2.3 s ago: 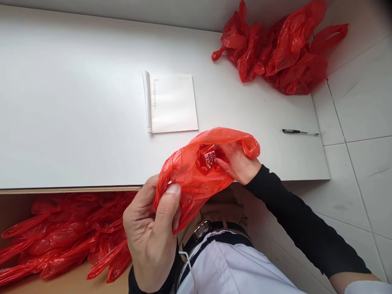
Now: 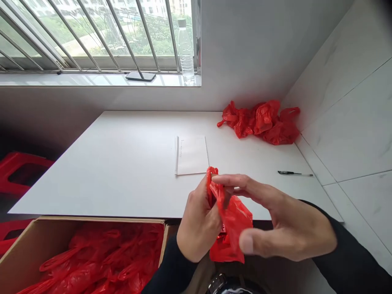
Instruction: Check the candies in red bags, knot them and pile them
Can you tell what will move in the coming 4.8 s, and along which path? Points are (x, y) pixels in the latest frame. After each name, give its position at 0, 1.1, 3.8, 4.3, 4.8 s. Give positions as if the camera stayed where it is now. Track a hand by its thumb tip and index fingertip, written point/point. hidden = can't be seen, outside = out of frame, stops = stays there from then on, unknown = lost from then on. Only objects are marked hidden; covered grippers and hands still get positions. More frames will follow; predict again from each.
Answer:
red plastic bag of candies: (232, 225) (214, 203) hidden hidden hidden
red plastic bag of candies: (230, 116) (230, 116) (230, 116) (230, 116) (221, 141)
left hand: (231, 193)/(232, 192) (221, 174)/(216, 181) unknown
right hand: (236, 237)/(214, 183) (215, 172)/(207, 170) (228, 157)/(226, 160) (229, 117)/(231, 115) (223, 143)/(226, 143)

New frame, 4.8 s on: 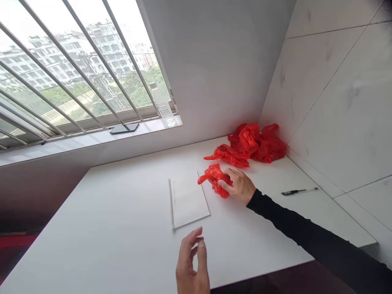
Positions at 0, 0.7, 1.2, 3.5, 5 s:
red plastic bag of candies: (217, 179) (224, 240) (222, 240) (241, 265) (235, 268)
left hand: (198, 243)/(198, 232) (207, 256)/(212, 240) (203, 256)/(195, 234) (216, 277)/(211, 250) (213, 285)/(208, 281)
right hand: (219, 181)/(223, 179) (245, 220)/(236, 214) (248, 225)/(248, 224) (245, 237)/(257, 256) (239, 247)/(238, 247)

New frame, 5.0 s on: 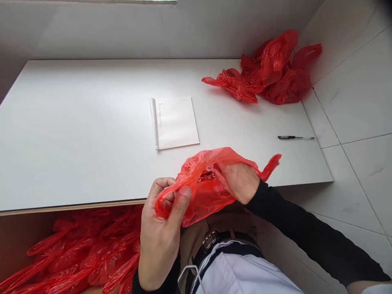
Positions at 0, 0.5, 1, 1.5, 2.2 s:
red plastic bag of candies: (207, 184) (203, 188) (198, 187) (202, 184) (206, 186)
left hand: (186, 190)/(181, 187) (162, 187)/(177, 168) (162, 189)/(176, 167) (165, 183)/(178, 165) (181, 184)/(191, 167)
right hand: (217, 169)/(215, 170) (213, 174)/(202, 165) (209, 179)/(202, 171) (217, 175)/(209, 170) unknown

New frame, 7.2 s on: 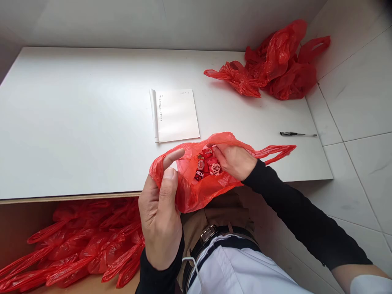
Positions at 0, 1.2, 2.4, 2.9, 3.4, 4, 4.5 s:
red plastic bag of candies: (205, 171) (207, 173) (209, 183) (218, 189) (235, 180) (225, 175) (306, 248)
left hand: (173, 168)/(182, 154) (171, 172)/(181, 157) (173, 188)/(156, 169) (172, 200)/(171, 169) (166, 178)/(180, 186) (180, 168)/(194, 163) (285, 203)/(284, 210)
right hand: (215, 148)/(210, 151) (212, 153)/(213, 160) unknown

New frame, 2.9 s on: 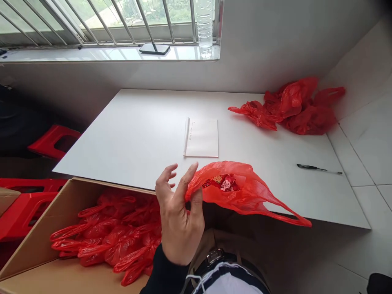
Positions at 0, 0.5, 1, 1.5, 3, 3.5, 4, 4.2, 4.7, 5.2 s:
red plastic bag of candies: (230, 188) (242, 183) (237, 183) (270, 211) (207, 210) hidden hidden hidden hidden hidden
red plastic bag of candies: (257, 115) (257, 115) (257, 115) (257, 115) (257, 115) (257, 115) (242, 130) (243, 164) (232, 181) (243, 181)
left hand: (198, 188)/(201, 169) (198, 172)/(206, 177) (207, 168)/(216, 168) (269, 197)/(270, 204) (192, 200)/(202, 192) unknown

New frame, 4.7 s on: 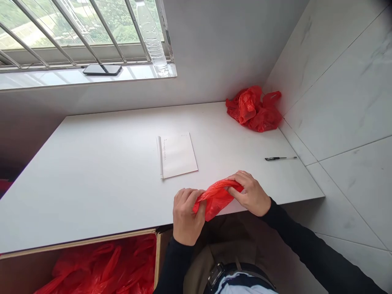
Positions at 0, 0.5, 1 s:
red plastic bag of candies: (217, 197) (226, 196) (220, 198)
left hand: (200, 200)/(204, 193) (194, 200)/(197, 193) (195, 216)/(195, 210)
right hand: (229, 189)/(226, 186) (249, 189)/(252, 188) (231, 210)/(229, 212)

